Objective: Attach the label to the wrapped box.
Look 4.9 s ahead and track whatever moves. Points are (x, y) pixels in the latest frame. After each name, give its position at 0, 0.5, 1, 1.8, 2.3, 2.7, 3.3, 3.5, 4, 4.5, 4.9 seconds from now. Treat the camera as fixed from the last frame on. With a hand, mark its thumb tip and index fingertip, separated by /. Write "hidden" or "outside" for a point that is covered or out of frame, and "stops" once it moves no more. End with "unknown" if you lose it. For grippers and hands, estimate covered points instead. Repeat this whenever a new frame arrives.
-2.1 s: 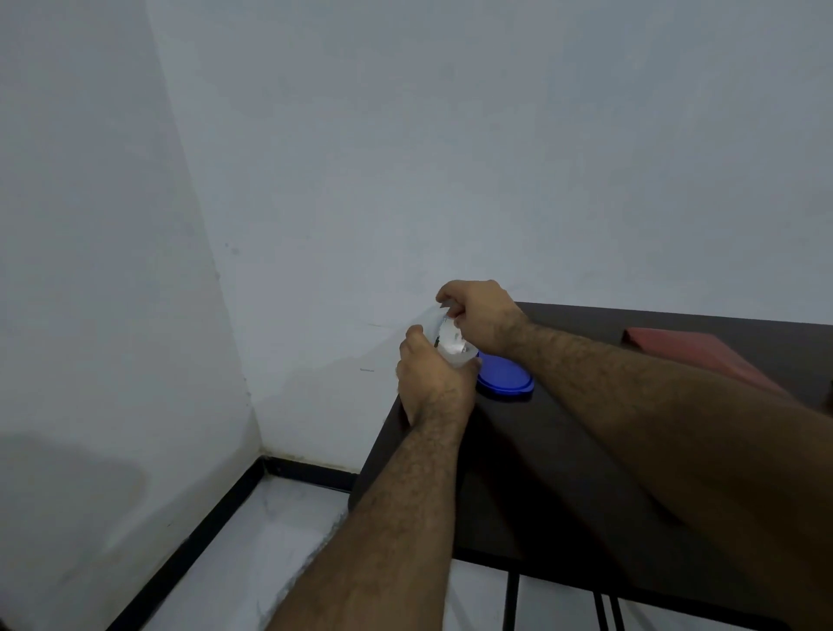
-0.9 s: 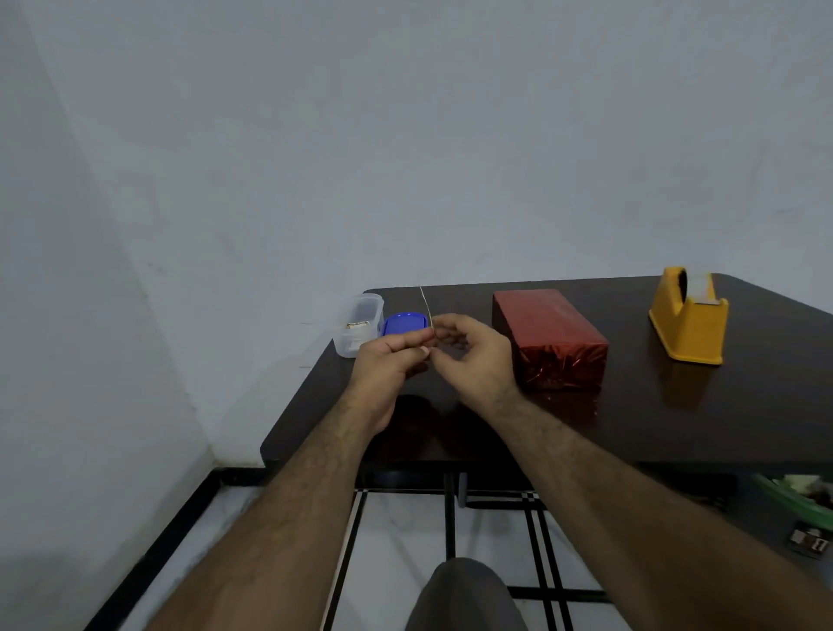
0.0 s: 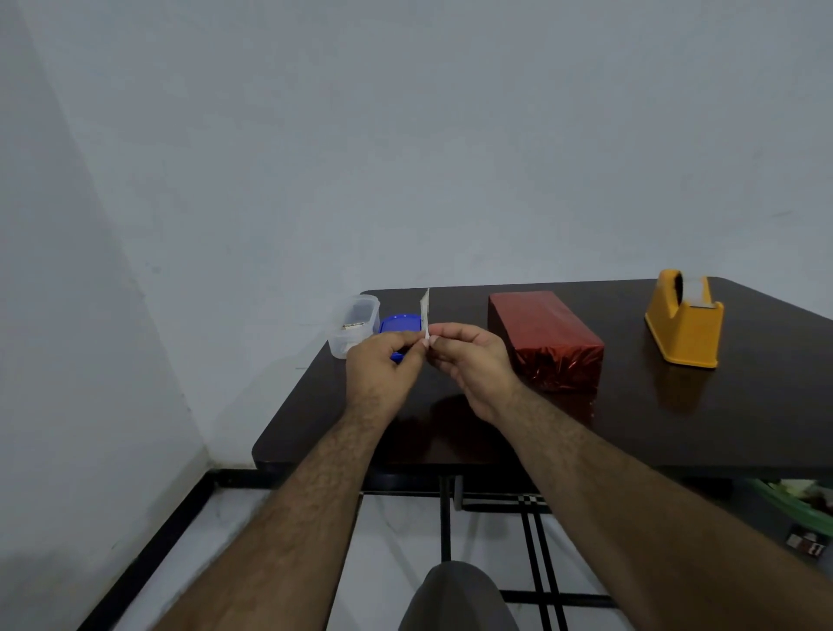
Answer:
white gift label: (426, 314) (414, 309) (424, 320) (427, 337) (409, 335) (412, 340) (400, 349) (392, 345) (388, 334) (426, 329) (457, 287)
pale yellow backing paper: (426, 314) (415, 306) (425, 319) hidden hidden hidden (432, 351) (438, 346) (450, 355) (462, 364) (462, 364)
left hand: (425, 341)/(422, 329) (413, 340)/(414, 331) (417, 352)/(423, 350) (415, 355)/(425, 358) (419, 353)/(428, 358) (417, 358)/(425, 364) (372, 348)/(386, 356) (358, 347)/(372, 354) (369, 337)/(380, 345) (385, 351)/(391, 346) (403, 290)/(409, 310)
right hand: (432, 345)/(427, 334) (431, 352)/(410, 325) (427, 355)/(434, 324) (430, 364)/(430, 340) (427, 355)/(439, 334) (434, 358)/(437, 337) (465, 351)/(450, 341) (480, 358)/(459, 344) (456, 355)/(453, 346) (453, 322)/(453, 331) (495, 282)/(493, 294)

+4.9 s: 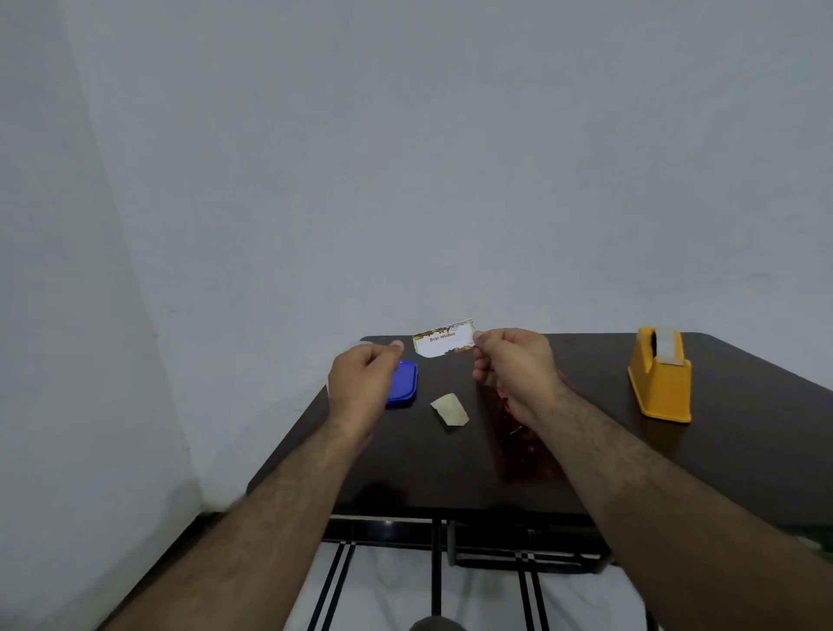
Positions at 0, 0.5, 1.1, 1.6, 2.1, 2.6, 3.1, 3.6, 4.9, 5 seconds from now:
clear plastic container: (357, 366) (357, 366) (357, 366) (357, 366) (357, 366) (357, 366) (354, 362) (354, 365) (360, 381) (367, 385)
blue plastic lid: (401, 381) (401, 381) (401, 381) (401, 381) (401, 381) (401, 381) (393, 376) (382, 336) (362, 357) (358, 355)
white gift label: (444, 340) (496, 319) (511, 348) stops
left hand: (394, 342)/(400, 360) (467, 324)/(470, 331) (473, 347)/(482, 352) (486, 349)/(477, 343) (490, 352)/(492, 347) (426, 341)/(424, 329) (368, 378)/(326, 358) (373, 379)/(342, 370) (369, 373)/(344, 353) (359, 361)/(344, 362)
right hand: (478, 337)/(475, 348) (528, 319)/(530, 329) (539, 346)/(541, 351) (539, 351)/(544, 350) (538, 350)/(531, 348) (490, 344)/(476, 346) (387, 389)/(426, 380) (385, 345)/(395, 341) (363, 365)/(358, 350) (366, 354)/(361, 345)

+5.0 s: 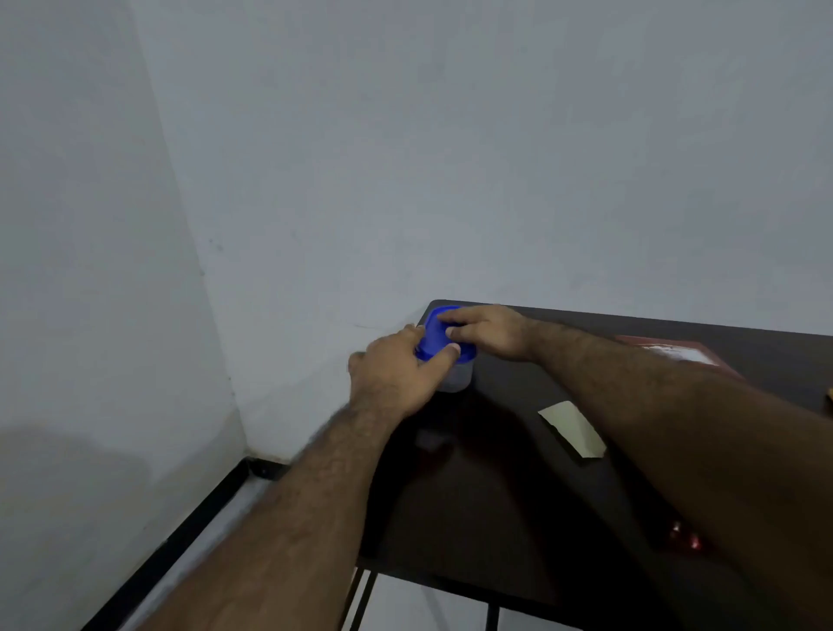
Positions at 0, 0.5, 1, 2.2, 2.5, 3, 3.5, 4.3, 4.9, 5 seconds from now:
clear plastic container: (456, 375) (462, 376) (462, 376) (448, 336) (456, 330) stops
blue plastic lid: (445, 333) (451, 334) (448, 332) (453, 307) (446, 303) stops
red wrapped box: (690, 360) (690, 360) (690, 360) (690, 360) (690, 360) (761, 433) (720, 382) (666, 346) stops
left hand: (451, 345)/(426, 340) (445, 340)/(430, 322) (451, 343)/(428, 323) (427, 317)/(423, 318) (427, 289)/(434, 302) (666, 372)/(661, 383) (673, 384)/(629, 361) (680, 321)/(656, 287) outside outside
right hand: (453, 332)/(444, 317) (460, 322)/(446, 304) (459, 323)/(447, 305) (469, 301)/(480, 320) (490, 280)/(501, 306) (781, 336)/(763, 362) (782, 385)/(744, 399) (748, 316)/(758, 312) outside outside

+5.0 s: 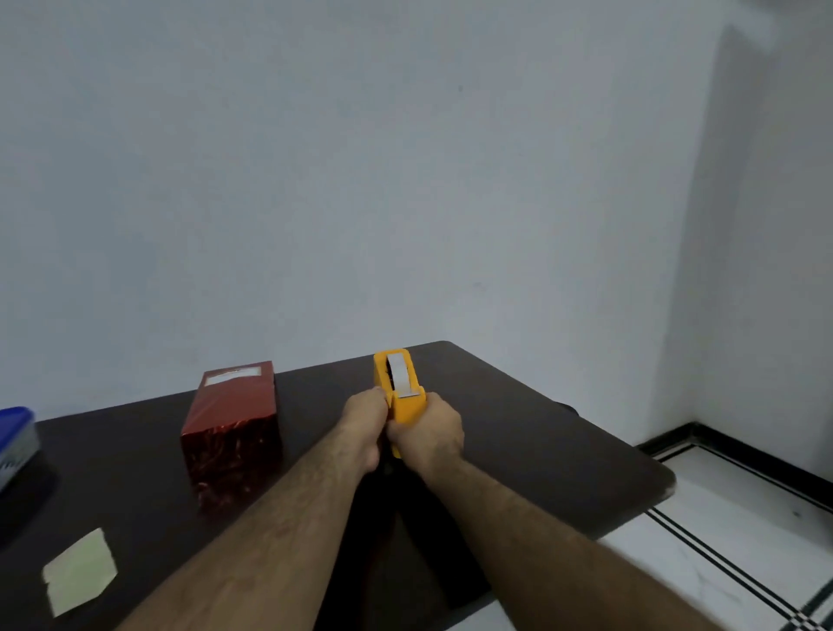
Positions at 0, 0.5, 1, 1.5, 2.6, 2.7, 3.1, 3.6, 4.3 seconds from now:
pale yellow backing paper: (79, 572) (79, 572) (79, 572) (93, 584) (229, 346) (233, 316) (208, 140) (326, 91) (615, 186)
yellow tape dispenser: (400, 389) (454, 372) stops
left hand: (385, 398)/(407, 402) (431, 372)/(443, 374) (347, 402)/(357, 403) (83, 591)/(77, 597) (221, 347)/(225, 345) (221, 315)/(230, 318) (200, 132)/(196, 127) (312, 76)/(324, 80) (620, 184)/(607, 184)
right hand: (389, 418)/(404, 415) (446, 393)/(467, 378) (405, 408)/(448, 400) (169, 531)/(209, 496) (231, 350)/(228, 338) (234, 319)/(230, 314) (212, 143)/(206, 136) (317, 82)/(324, 90) (626, 180)/(617, 178)

